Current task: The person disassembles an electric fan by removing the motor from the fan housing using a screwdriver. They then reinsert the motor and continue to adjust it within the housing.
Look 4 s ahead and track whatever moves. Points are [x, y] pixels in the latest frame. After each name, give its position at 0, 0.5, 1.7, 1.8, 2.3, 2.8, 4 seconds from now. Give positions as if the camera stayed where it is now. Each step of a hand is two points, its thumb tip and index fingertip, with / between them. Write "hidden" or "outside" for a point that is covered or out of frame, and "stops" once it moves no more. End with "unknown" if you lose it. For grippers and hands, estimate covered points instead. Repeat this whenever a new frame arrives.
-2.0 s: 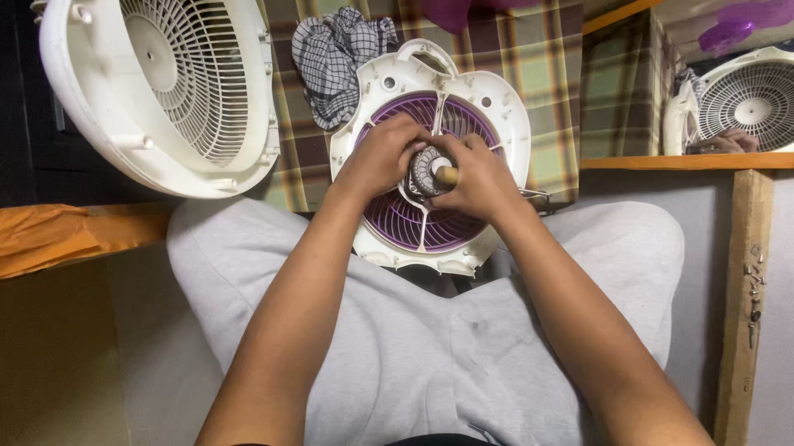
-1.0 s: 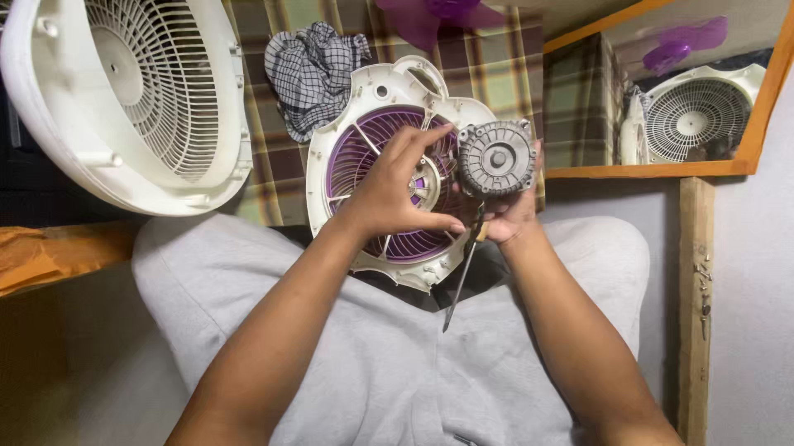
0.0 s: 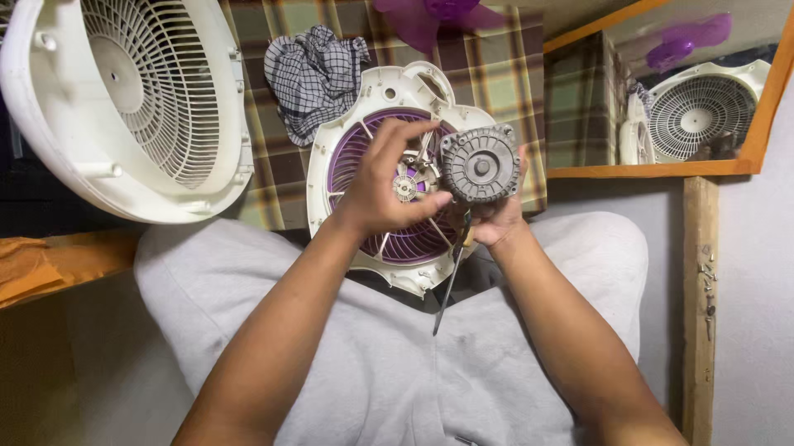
gray metal fan motor: [479, 166] [474, 162] [448, 154] [449, 154] [446, 156] [448, 154] [443, 150]
wooden-handled screwdriver: [463, 247] [461, 242] [436, 243] stops
left hand: [443, 201]/[434, 125] [407, 132]/[414, 116] [457, 184]/[461, 171] [455, 185]/[463, 172] [458, 185]/[469, 157] [464, 207]/[465, 165] [450, 187]/[457, 176]
right hand: [529, 152]/[459, 146] [523, 138]/[451, 151] [483, 149]/[439, 175] [481, 148]/[442, 174] [477, 147]/[442, 181] [485, 149]/[430, 154] [477, 150]/[432, 165]

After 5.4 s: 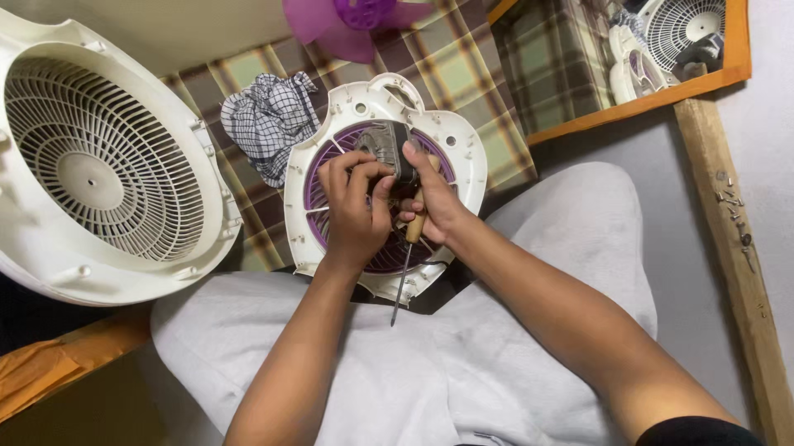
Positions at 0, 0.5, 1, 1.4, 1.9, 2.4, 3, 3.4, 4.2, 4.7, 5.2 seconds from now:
gray metal fan motor: [386, 154] [390, 155] [393, 157] [430, 180] [441, 187] [437, 174] [466, 146] [412, 175] [372, 194] [375, 195] [386, 194]
wooden-handled screwdriver: [412, 239] [412, 238] [417, 241] [428, 262] [435, 268] [441, 257] [515, 172] [443, 175] [401, 193] [405, 188] [538, 185]
left hand: [387, 178]/[385, 171] [381, 174]/[376, 169] [314, 154]/[311, 149] [297, 148]/[296, 140] [323, 160]/[319, 152] [338, 212]/[322, 196] [363, 232]/[344, 210] [361, 233]/[344, 208] [371, 236]/[351, 213] [371, 238]/[352, 214] [395, 222]/[382, 208]
right hand: [411, 144]/[391, 173] [416, 141]/[391, 168] [427, 140]/[391, 170] [454, 140]/[396, 164] [459, 146]/[395, 166] [488, 144]/[409, 147] [465, 171]/[467, 118] [413, 216]/[412, 138] [398, 224]/[367, 166] [391, 230]/[362, 146] [567, 139]/[570, 137]

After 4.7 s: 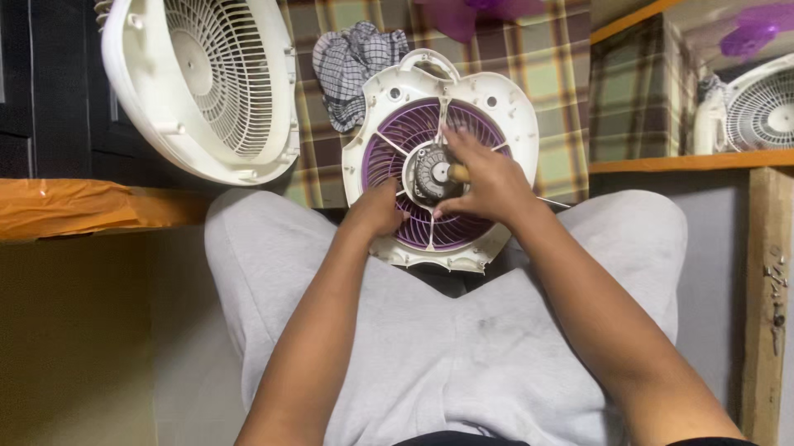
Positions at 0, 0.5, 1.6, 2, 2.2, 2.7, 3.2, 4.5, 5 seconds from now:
wooden-handled screwdriver: [465, 175] [599, 206] [584, 176] [579, 170] [578, 166] [566, 169] [558, 180] [553, 183] [530, 180]
left hand: [408, 217]/[395, 190] [446, 203]/[438, 186] [456, 199]/[457, 192] [460, 199]/[459, 195] [460, 202]/[461, 187] [456, 201]/[464, 177] [438, 216]/[438, 151] [422, 220]/[439, 149] [432, 217]/[439, 147]
right hand: [435, 212]/[442, 121] [644, 169]/[646, 169] [661, 137]/[644, 135] [658, 145]/[650, 128] [647, 148]/[654, 127] [621, 158]/[643, 133] [597, 175]/[620, 145] [560, 181]/[586, 155] [513, 192]/[528, 163]

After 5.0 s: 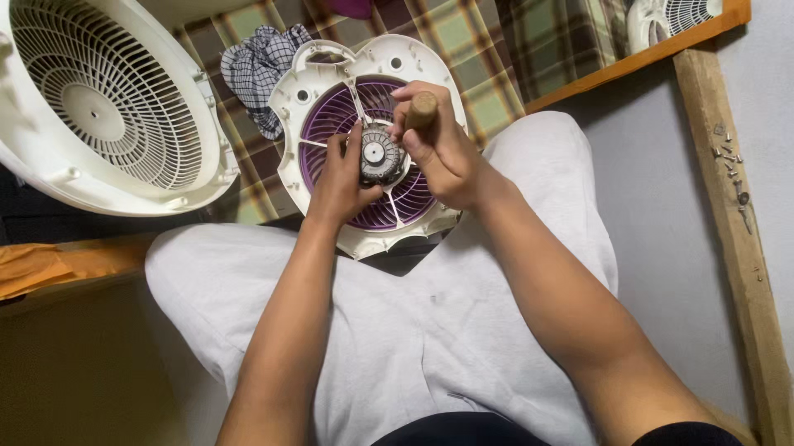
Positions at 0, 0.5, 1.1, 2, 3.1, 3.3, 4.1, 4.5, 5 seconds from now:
wooden-handled screwdriver: [413, 118] [428, 114] [403, 117] [418, 116] [423, 110] [424, 110] [433, 112] [432, 111] [433, 104]
left hand: [381, 192]/[359, 121] [380, 188]/[353, 121] [379, 191]/[349, 110] [381, 187]/[354, 126] [389, 182]/[360, 123] [394, 182]/[367, 123] [389, 194]/[359, 127] stops
right hand: [403, 135]/[403, 101] [414, 131]/[416, 99] [392, 145]/[387, 95] [387, 140]/[416, 107] [401, 142]/[404, 108] [396, 146]/[409, 109] [411, 136]/[429, 106] [409, 132]/[424, 78] [425, 122]/[436, 85]

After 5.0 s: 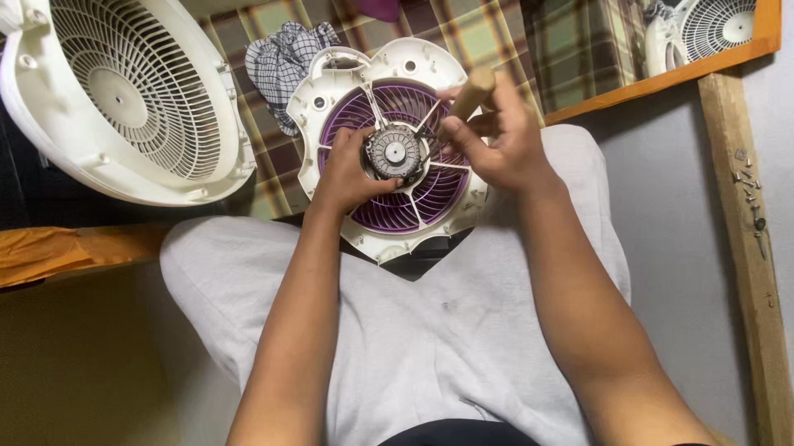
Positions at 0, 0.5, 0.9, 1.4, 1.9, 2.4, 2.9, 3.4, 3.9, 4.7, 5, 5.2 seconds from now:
wooden-handled screwdriver: [462, 107] [446, 121] [428, 131] [423, 156] [434, 157] [430, 152] [428, 147] [429, 142] [429, 146] [434, 147] [444, 152] [444, 146]
left hand: [397, 188]/[371, 130] [398, 188]/[359, 113] [389, 187]/[368, 120] [397, 186]/[367, 124] [394, 188]/[377, 137] [396, 164]/[381, 141] [393, 162]/[394, 145] stops
right hand: [451, 124]/[466, 88] [439, 133]/[455, 78] [434, 130]/[445, 102] [450, 171]/[466, 152] [468, 174]/[497, 150] [464, 170]/[489, 143] [458, 170]/[479, 137] [469, 158]/[488, 125] [457, 157]/[496, 128] [451, 156]/[488, 134] [466, 159]/[512, 136] [467, 155]/[512, 132]

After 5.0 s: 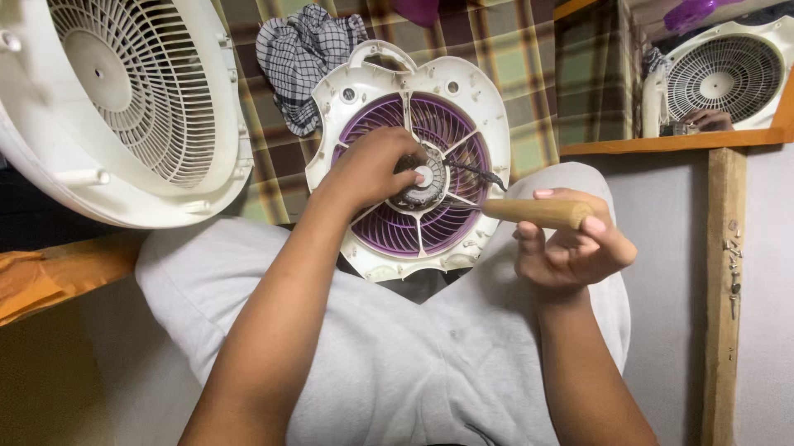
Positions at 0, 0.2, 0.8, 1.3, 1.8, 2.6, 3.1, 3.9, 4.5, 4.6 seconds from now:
wooden-handled screwdriver: [500, 209] [500, 202] [496, 201] [554, 192] [568, 198] [527, 243] [504, 219] [503, 217] [563, 225] [556, 228]
left hand: [421, 180]/[421, 161] [420, 182]/[420, 161] [420, 181]/[420, 161] [415, 220]/[421, 134] [403, 207]/[415, 142] [418, 169]/[401, 123] [438, 189]/[420, 138] [434, 192]/[416, 141] [429, 185]/[405, 120] [428, 185]/[405, 123]
right hand: [519, 219]/[586, 220] [520, 215]/[586, 215] [513, 210]/[575, 212] [591, 202]/[666, 206] [611, 200]/[671, 198] [502, 194]/[499, 180] [472, 186]/[474, 176] [470, 191]/[475, 186] [582, 153]/[578, 152] [560, 162]/[555, 161]

